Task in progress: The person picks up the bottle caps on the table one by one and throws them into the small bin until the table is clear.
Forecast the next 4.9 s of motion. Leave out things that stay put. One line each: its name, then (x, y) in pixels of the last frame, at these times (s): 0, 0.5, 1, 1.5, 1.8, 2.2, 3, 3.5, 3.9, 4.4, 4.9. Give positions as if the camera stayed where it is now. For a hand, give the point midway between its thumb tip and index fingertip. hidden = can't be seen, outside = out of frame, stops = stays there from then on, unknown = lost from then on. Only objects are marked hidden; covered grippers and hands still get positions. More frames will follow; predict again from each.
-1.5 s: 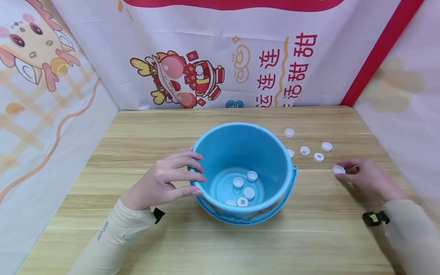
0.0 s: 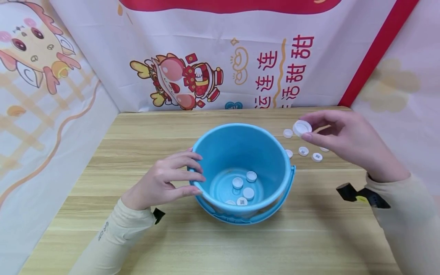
white bottle cap: (302, 128) (270, 109) (245, 103) (239, 107) (238, 108) (237, 114) (245, 182) stops
right hand: (297, 130) (266, 111) (243, 104) (236, 108) (235, 109) (233, 114) (267, 109) (309, 128) (316, 151) (310, 157) (310, 157)

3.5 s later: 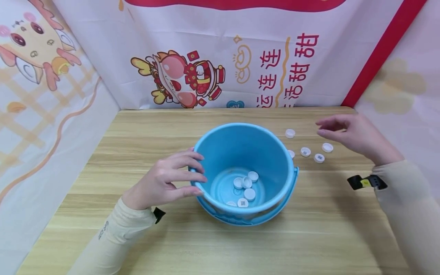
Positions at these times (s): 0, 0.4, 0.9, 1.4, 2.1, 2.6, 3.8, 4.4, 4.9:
white bottle cap with QR code: (319, 158) (319, 158) (319, 157) (319, 156) (318, 144) (307, 134) (239, 117) (229, 121) (224, 201)
right hand: (312, 129) (319, 151) (313, 157) (312, 157) (311, 145) (300, 134) (233, 119) (223, 124) (225, 127)

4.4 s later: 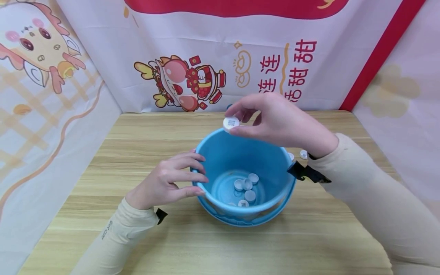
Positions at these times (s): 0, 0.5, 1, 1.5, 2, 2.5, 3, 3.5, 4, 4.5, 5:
white bottle cap with QR code: (231, 123) (226, 201) stops
white bottle cap: (291, 156) (291, 156) (291, 156) (291, 156) (291, 156) hidden hidden hidden (295, 161) (297, 139) (285, 122)
right hand: (226, 125) (227, 128) (265, 116) (292, 133) (292, 151) (287, 155) (282, 158) (286, 161) (287, 162) (291, 139) (276, 123)

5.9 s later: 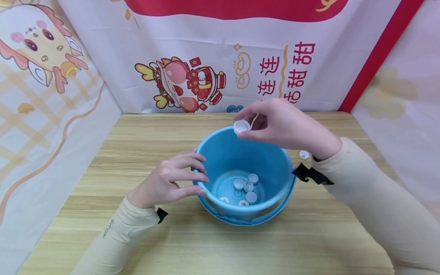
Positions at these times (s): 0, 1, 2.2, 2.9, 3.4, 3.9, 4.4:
white bottle cap: (241, 128) (241, 172) stops
white bottle cap: (304, 155) (304, 155) (304, 155) (304, 155) (305, 151) (303, 130) (281, 123)
right hand: (235, 129) (229, 136) (298, 145) (297, 155) (297, 152) (296, 130) (274, 125)

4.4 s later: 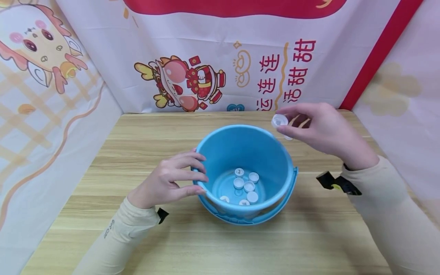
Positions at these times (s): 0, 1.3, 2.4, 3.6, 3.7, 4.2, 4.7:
white bottle cap: (279, 121) (234, 133) (242, 197) stops
right hand: (274, 123) (229, 135) (277, 119) (325, 144) (324, 146) (318, 150) (318, 150)

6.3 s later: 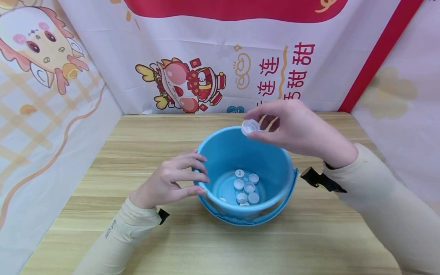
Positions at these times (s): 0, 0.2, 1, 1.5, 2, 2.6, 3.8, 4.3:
white bottle cap: (250, 128) (245, 131) (219, 186) stops
white bottle cap: (289, 137) (289, 137) (289, 137) (289, 137) (289, 137) (289, 136) (282, 114) (258, 115)
right hand: (244, 129) (239, 133) (249, 132) (287, 110) (289, 129) (283, 136) (274, 115) (252, 118)

